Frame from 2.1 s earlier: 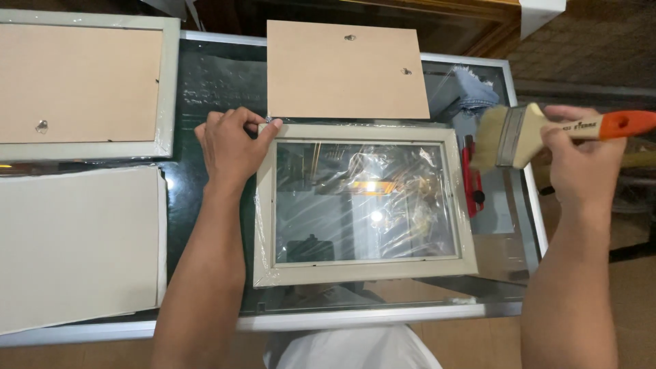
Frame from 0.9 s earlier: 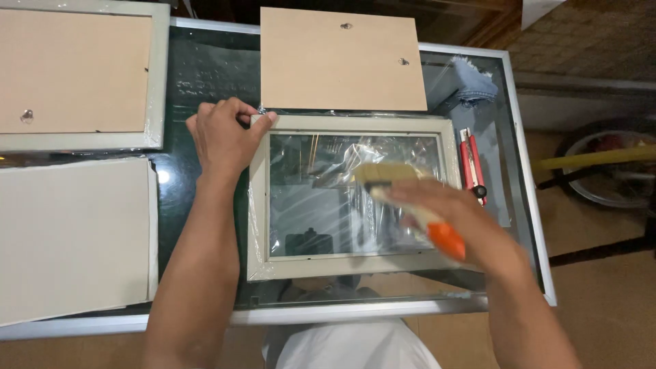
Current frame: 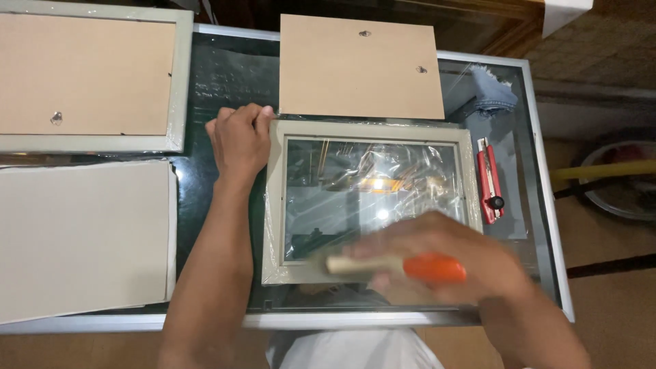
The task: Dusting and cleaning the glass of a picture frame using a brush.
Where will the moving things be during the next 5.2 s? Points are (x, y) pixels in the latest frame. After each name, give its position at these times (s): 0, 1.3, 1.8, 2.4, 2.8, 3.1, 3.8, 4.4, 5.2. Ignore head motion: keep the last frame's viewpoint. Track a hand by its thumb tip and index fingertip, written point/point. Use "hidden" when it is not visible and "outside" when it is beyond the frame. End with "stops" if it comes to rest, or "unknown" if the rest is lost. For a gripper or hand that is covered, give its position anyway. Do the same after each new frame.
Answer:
wide paintbrush with orange-tipped handle: (371, 265) (347, 237) (547, 204) (459, 177) (385, 156) (444, 147) (449, 227) (453, 201) (485, 176)
left hand: (266, 111)/(267, 124) (285, 122)/(276, 123) (284, 121)/(275, 123) (285, 119)/(276, 122) (280, 117)/(278, 120) (279, 118)/(275, 120) (443, 244)/(442, 203) (452, 211)/(443, 191) (485, 193)/(485, 171)
right hand: (378, 284)/(357, 259) (348, 252)/(340, 231) (544, 208)/(537, 206) (462, 179)/(453, 167) (376, 163)/(370, 146) (438, 153)/(428, 138) (470, 224)/(445, 185) (488, 137)/(446, 126) (512, 133)/(461, 111)

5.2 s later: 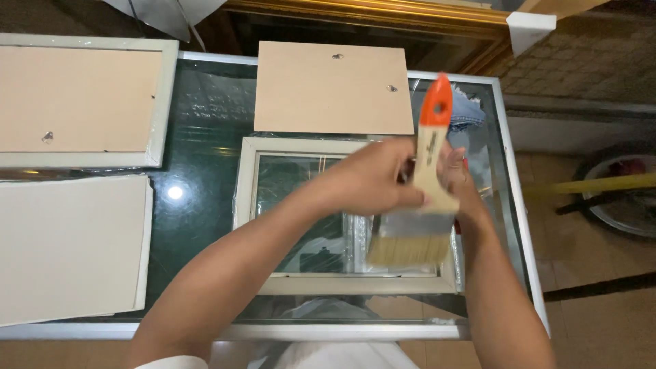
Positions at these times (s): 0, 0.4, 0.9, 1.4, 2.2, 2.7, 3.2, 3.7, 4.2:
wide paintbrush with orange-tipped handle: (423, 184) (389, 129) (354, 191) (338, 220) (291, 188) (390, 147) (225, 141) (265, 169) (303, 198)
left hand: (422, 201)/(426, 180) (390, 148)/(386, 118) (354, 203)/(355, 183) (332, 235)/(343, 219) (284, 197)/(295, 176) (400, 154)/(396, 133) (232, 150)/(245, 133) (254, 187)/(287, 179) (299, 219)/(323, 194)
right hand: (466, 144)/(424, 125) (434, 153)/(413, 139) (419, 159)/(409, 142) (417, 159)/(408, 140) (414, 159)/(408, 141) (461, 149)/(439, 121) (434, 156)/(423, 132) (429, 155)/(422, 132) (426, 158)/(423, 136)

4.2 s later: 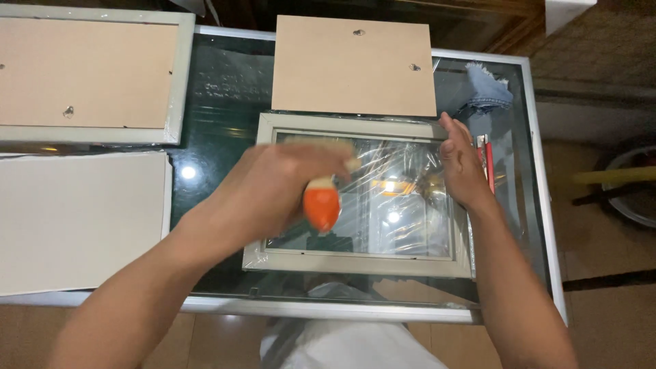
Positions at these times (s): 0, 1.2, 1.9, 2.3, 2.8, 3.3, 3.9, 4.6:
wide paintbrush with orange-tipped handle: (320, 179) (406, 269) (447, 308) (446, 148) (461, 273) (253, 124) (374, 126) (262, 128)
left hand: (315, 201)/(341, 175) (380, 282)/(393, 290) (412, 293)/(437, 300) (432, 162)/(466, 147) (453, 294)/(482, 281) (269, 119)/(259, 103) (382, 129)/(386, 112) (264, 146)/(285, 135)
right hand: (448, 142)/(443, 120) (449, 144)/(443, 120) (474, 134)/(449, 109) (510, 137)/(471, 112) (478, 133)/(447, 114) (466, 134)/(449, 111) (434, 147)/(441, 119) (434, 145)/(432, 126)

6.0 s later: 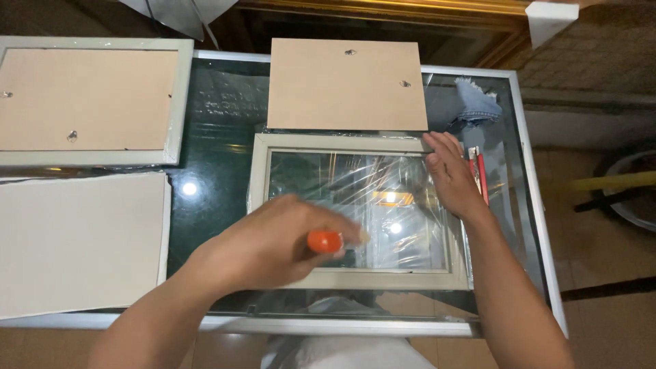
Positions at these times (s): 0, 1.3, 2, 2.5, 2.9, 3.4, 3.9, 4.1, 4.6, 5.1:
wide paintbrush with orange-tipped handle: (333, 240) (392, 235) (441, 173) (427, 245) (232, 253) (407, 210) (225, 195) (366, 179) (257, 174) (277, 176)
left hand: (318, 253)/(354, 251) (385, 240)/(409, 238) (436, 179)/(456, 185) (437, 260)/(438, 248) (243, 257)/(241, 246) (418, 213)/(419, 203) (237, 197)/(251, 186) (380, 185)/(384, 171) (264, 176)/(268, 165) (275, 199)/(293, 185)
right hand: (430, 155)/(424, 137) (436, 152)/(424, 135) (515, 138)/(480, 117) (460, 142)/(436, 125) (441, 151)/(437, 130) (461, 143)/(438, 124) (446, 148)/(434, 127) (459, 142)/(436, 123) (448, 143)/(436, 123) (445, 146)/(440, 127)

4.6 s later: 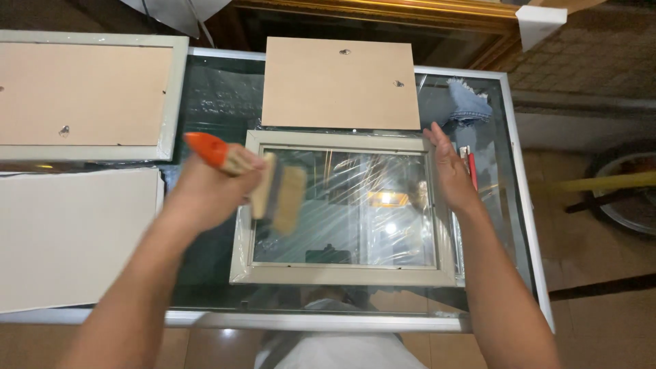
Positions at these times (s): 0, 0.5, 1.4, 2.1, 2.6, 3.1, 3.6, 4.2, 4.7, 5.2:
wide paintbrush with orange-tipped handle: (251, 174) (272, 176) (327, 287) (357, 285) (423, 199) (462, 159) (350, 151) (518, 133) (265, 254) (442, 250)
left hand: (258, 176)/(263, 165) (270, 199)/(287, 185) (324, 307)/(337, 298) (351, 299)/(372, 288) (411, 202)/(429, 194) (243, 130)/(241, 123) (239, 144)/(244, 135) (242, 142)/(243, 134) (252, 142)/(247, 134) (250, 138)/(243, 131)
right hand: (443, 144)/(431, 124) (440, 147)/(435, 127) (434, 151)/(432, 130) (436, 148)/(431, 127) (454, 142)/(435, 122) (432, 182)/(436, 172) (339, 147)/(335, 131) (497, 134)/(500, 117) (261, 266)/(239, 246) (426, 248)/(422, 227)

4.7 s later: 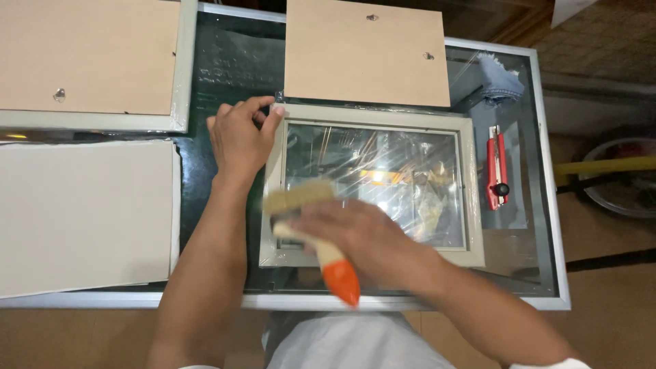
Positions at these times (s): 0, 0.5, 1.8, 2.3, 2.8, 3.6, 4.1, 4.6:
wide paintbrush with orange-tipped handle: (316, 236) (486, 233) (430, 287) (366, 272) (309, 233) (540, 219) (371, 176) (413, 150)
right hand: (311, 249)/(289, 228) (468, 231)/(464, 210) (420, 292)/(393, 278) (355, 283)/(338, 269) (299, 243)/(279, 222) (518, 219)/(513, 191) (359, 178)/(353, 154) (391, 150)/(390, 121)

